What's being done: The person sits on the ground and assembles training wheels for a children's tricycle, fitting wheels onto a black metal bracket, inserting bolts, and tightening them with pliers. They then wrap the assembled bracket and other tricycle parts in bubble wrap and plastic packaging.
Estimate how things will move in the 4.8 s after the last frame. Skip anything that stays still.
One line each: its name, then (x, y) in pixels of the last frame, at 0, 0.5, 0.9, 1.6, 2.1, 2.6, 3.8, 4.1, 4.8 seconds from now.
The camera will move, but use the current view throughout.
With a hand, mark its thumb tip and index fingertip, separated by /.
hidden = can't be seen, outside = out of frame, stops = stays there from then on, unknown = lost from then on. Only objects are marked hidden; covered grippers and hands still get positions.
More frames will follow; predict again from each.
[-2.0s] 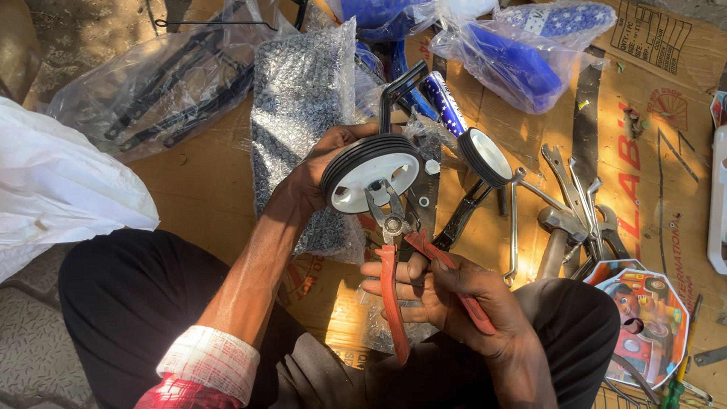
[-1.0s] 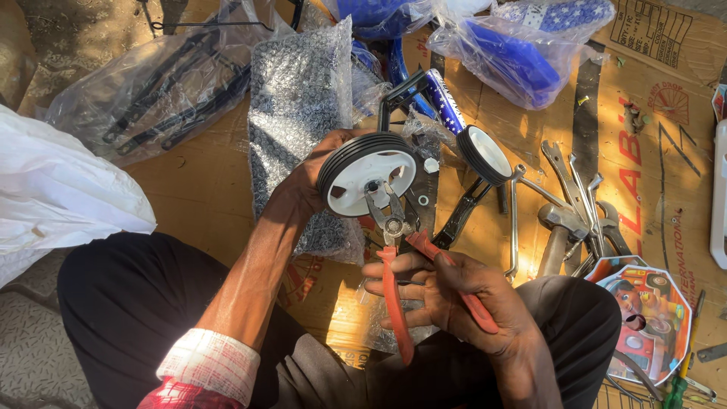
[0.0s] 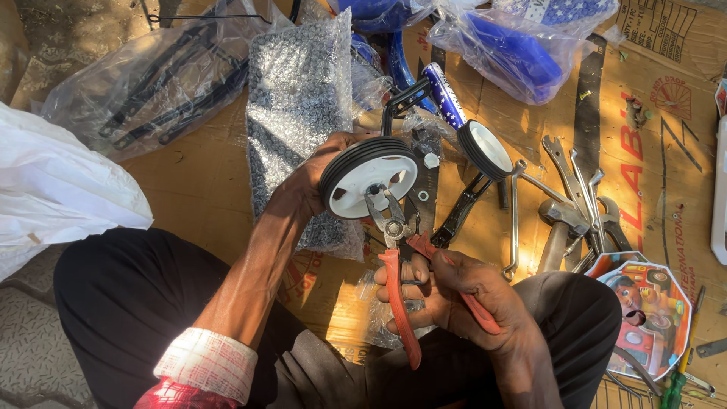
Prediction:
red-handled pliers: (407, 252) (416, 246) (412, 244) (419, 242) (408, 239) (398, 243) (407, 243) stops
white training wheel with black tire and bracket: (368, 178) (370, 172) (378, 155) (384, 162) (385, 162) (377, 145) (387, 160) (383, 166) (382, 170)
left hand: (362, 148)/(370, 147) (376, 144)/(393, 131) (361, 124)/(386, 107) (373, 120)/(397, 113) (377, 116)/(386, 118) (340, 100)/(359, 95) (367, 109)/(383, 117) (375, 114)/(385, 127) (375, 120)/(390, 131)
right hand: (442, 252)/(403, 248) (440, 251)/(426, 269) (438, 259)/(399, 244) (443, 243)/(408, 237) (393, 259)/(415, 255) (427, 256)/(388, 235) (419, 245)/(389, 239) (419, 245)/(386, 242) (426, 248)/(393, 248)

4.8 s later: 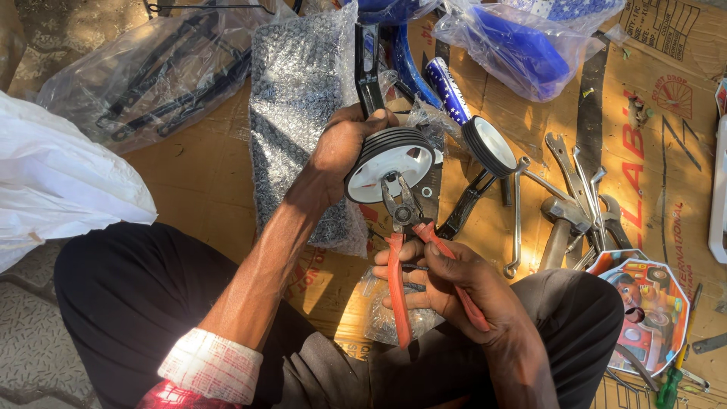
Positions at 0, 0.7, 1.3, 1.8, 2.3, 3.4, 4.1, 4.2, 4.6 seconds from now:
red-handled pliers: (413, 243) (416, 243) (415, 240) (386, 260) stops
white training wheel with black tire and bracket: (389, 166) (388, 169) (386, 159) (360, 115) (376, 122) (396, 138) (400, 140) stops
small white plastic cap: (437, 157) (437, 157) (437, 157) (437, 157) (437, 157) (405, 142) (414, 147) stops
left hand: (382, 114)/(396, 126) (388, 117)/(400, 131) (376, 111)/(390, 121) (313, 56)/(355, 62) (341, 71)/(368, 77) (376, 98)/(397, 106) (382, 94)/(399, 109) (386, 95)/(406, 130) (383, 95)/(401, 134)
right hand: (434, 245)/(399, 245) (441, 242)/(409, 237) (426, 247)/(408, 253) (430, 236)/(422, 207) (439, 169)/(444, 150) (406, 159)/(414, 133) (407, 160)/(420, 137) stops

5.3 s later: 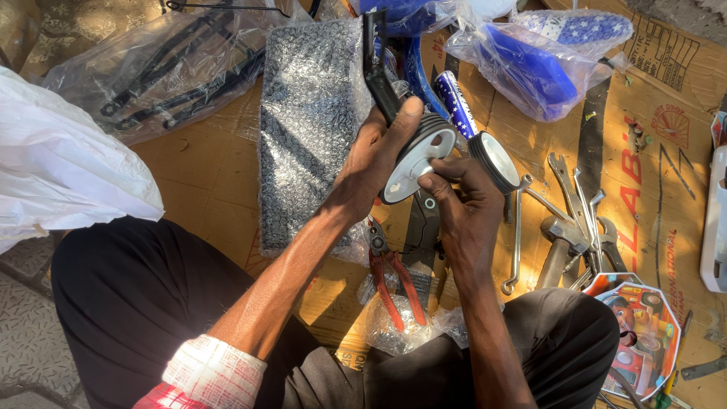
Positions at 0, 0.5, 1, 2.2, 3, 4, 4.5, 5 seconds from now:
white training wheel with black tire and bracket: (417, 159) (416, 167) (411, 168) (407, 178) (426, 172) (418, 170) (404, 255) (711, 251)
small white plastic cap: (425, 168) (426, 167) (422, 170) (419, 179) (428, 188) (423, 176) (402, 261) (717, 245)
left hand: (411, 109)/(419, 128) (405, 104)/(437, 139) (402, 104)/(428, 140) (405, 113)/(426, 152) (416, 137)/(441, 120) (410, 118)/(429, 136) (452, 176)/(462, 222) (398, 142)/(403, 145)
right hand: (420, 178)/(438, 160) (424, 179)/(437, 156) (418, 188)/(423, 158) (413, 196)/(416, 173) (414, 203)/(452, 130) (419, 191)/(445, 139) (470, 218)/(468, 202) (684, 297)/(704, 300)

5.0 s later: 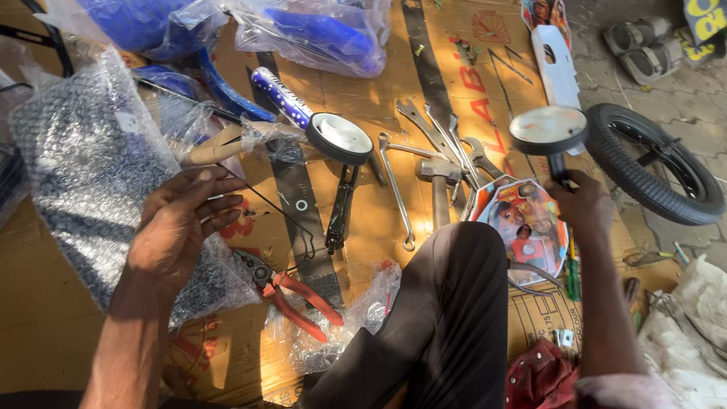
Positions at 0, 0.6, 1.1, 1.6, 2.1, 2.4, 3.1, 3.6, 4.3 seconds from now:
white training wheel with black tire: (340, 137) (340, 137) (338, 125) (378, 153) (427, 127) (378, 131) (239, 184) (254, 191) (200, 168)
black metal bracket: (340, 212) (340, 212) (340, 212) (336, 199) (282, 173) (227, 147) (242, 193) (229, 220) (205, 267)
left hand: (209, 176)/(224, 172) (183, 171)/(191, 174) (226, 184)/(233, 189) (327, 244)/(345, 231) (349, 186)/(364, 170) (248, 170)/(239, 172) (246, 210)/(232, 200) (231, 226)/(240, 194) (243, 234)/(218, 170)
right hand: (544, 178)/(560, 171) (551, 154)/(552, 145) (347, 131)/(357, 127) (419, 147)/(403, 140) (459, 143)/(448, 128) (411, 158)/(403, 127) (252, 234)/(257, 200) (290, 240)/(272, 144) (299, 208)/(299, 197)

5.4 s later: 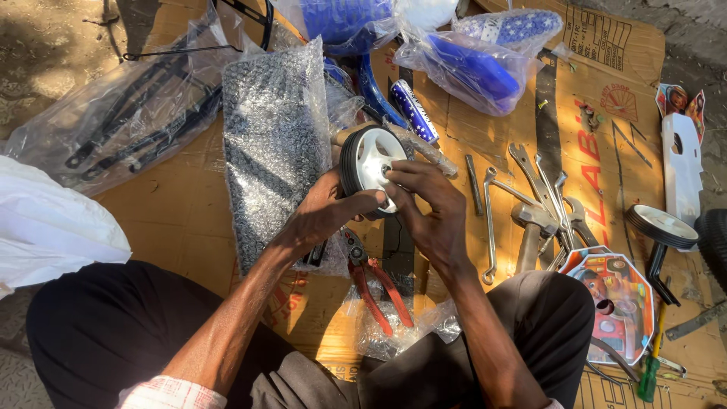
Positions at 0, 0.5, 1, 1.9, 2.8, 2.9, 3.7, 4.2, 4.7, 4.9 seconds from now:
red-handled pliers: (369, 278) (369, 278) (369, 278) (369, 278) (380, 271) (387, 262) (405, 223) (401, 223) (406, 225) (403, 231)
white training wheel with black tire: (374, 170) (375, 173) (380, 179) (373, 183) (334, 116) (322, 103) (336, 112) (345, 121) (353, 128) (355, 129)
black metal bracket: (317, 250) (301, 234) (285, 219) hidden hidden hidden hidden (285, 102) (291, 105) (287, 111)
left hand: (378, 200)/(379, 184) (368, 207)/(362, 169) (369, 211)/(359, 177) (358, 194)/(363, 193) (330, 126)/(339, 122) (324, 121)/(332, 114) (334, 131)/(334, 116) (339, 142)/(339, 125) (345, 154)/(344, 128) (349, 151)/(346, 129)
right hand: (388, 192)/(389, 177) (394, 200)/(390, 194) (419, 175)/(419, 165) (399, 194)/(383, 176) (382, 297)/(391, 293) (384, 282)/(390, 270) (408, 256)/(398, 246) (409, 244)/(389, 224) (419, 240)/(395, 235) (428, 236)/(394, 246)

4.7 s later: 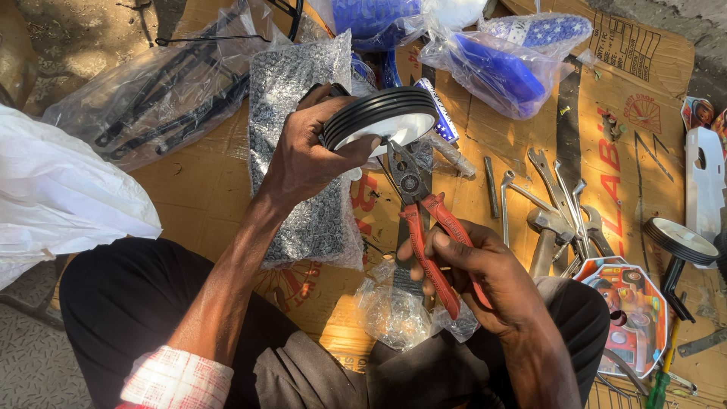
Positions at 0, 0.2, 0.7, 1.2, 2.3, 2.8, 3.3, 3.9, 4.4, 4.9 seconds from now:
red-handled pliers: (428, 219) (426, 225) (407, 225) (399, 222) (425, 249) (426, 253) (416, 257) (407, 261) (416, 259) (415, 260)
white training wheel with black tire: (381, 120) (382, 122) (378, 115) (379, 114) (391, 158) (395, 166) (377, 187) (377, 181) (384, 181) (398, 170)
black metal bracket: (321, 94) (317, 100) hidden hidden (299, 142) (296, 142) (275, 143) (280, 132) (287, 138) (306, 141)
left hand: (371, 146)/(372, 120) (375, 143)/(374, 122) (372, 136)/(368, 137) (363, 122)/(377, 132) (385, 166)/(386, 155) (385, 177)/(379, 165) (387, 155)/(364, 171) (376, 154)/(334, 177) (384, 157)/(357, 179) (382, 155)/(388, 160)
right hand: (440, 236)/(414, 230) (449, 232)/(413, 240) (422, 229)/(426, 270) (417, 246)/(382, 226) (451, 264)/(411, 248) (445, 264)/(418, 258) (408, 292)/(421, 285) (441, 280)/(410, 253) (452, 263)/(421, 279) (430, 285)/(403, 275)

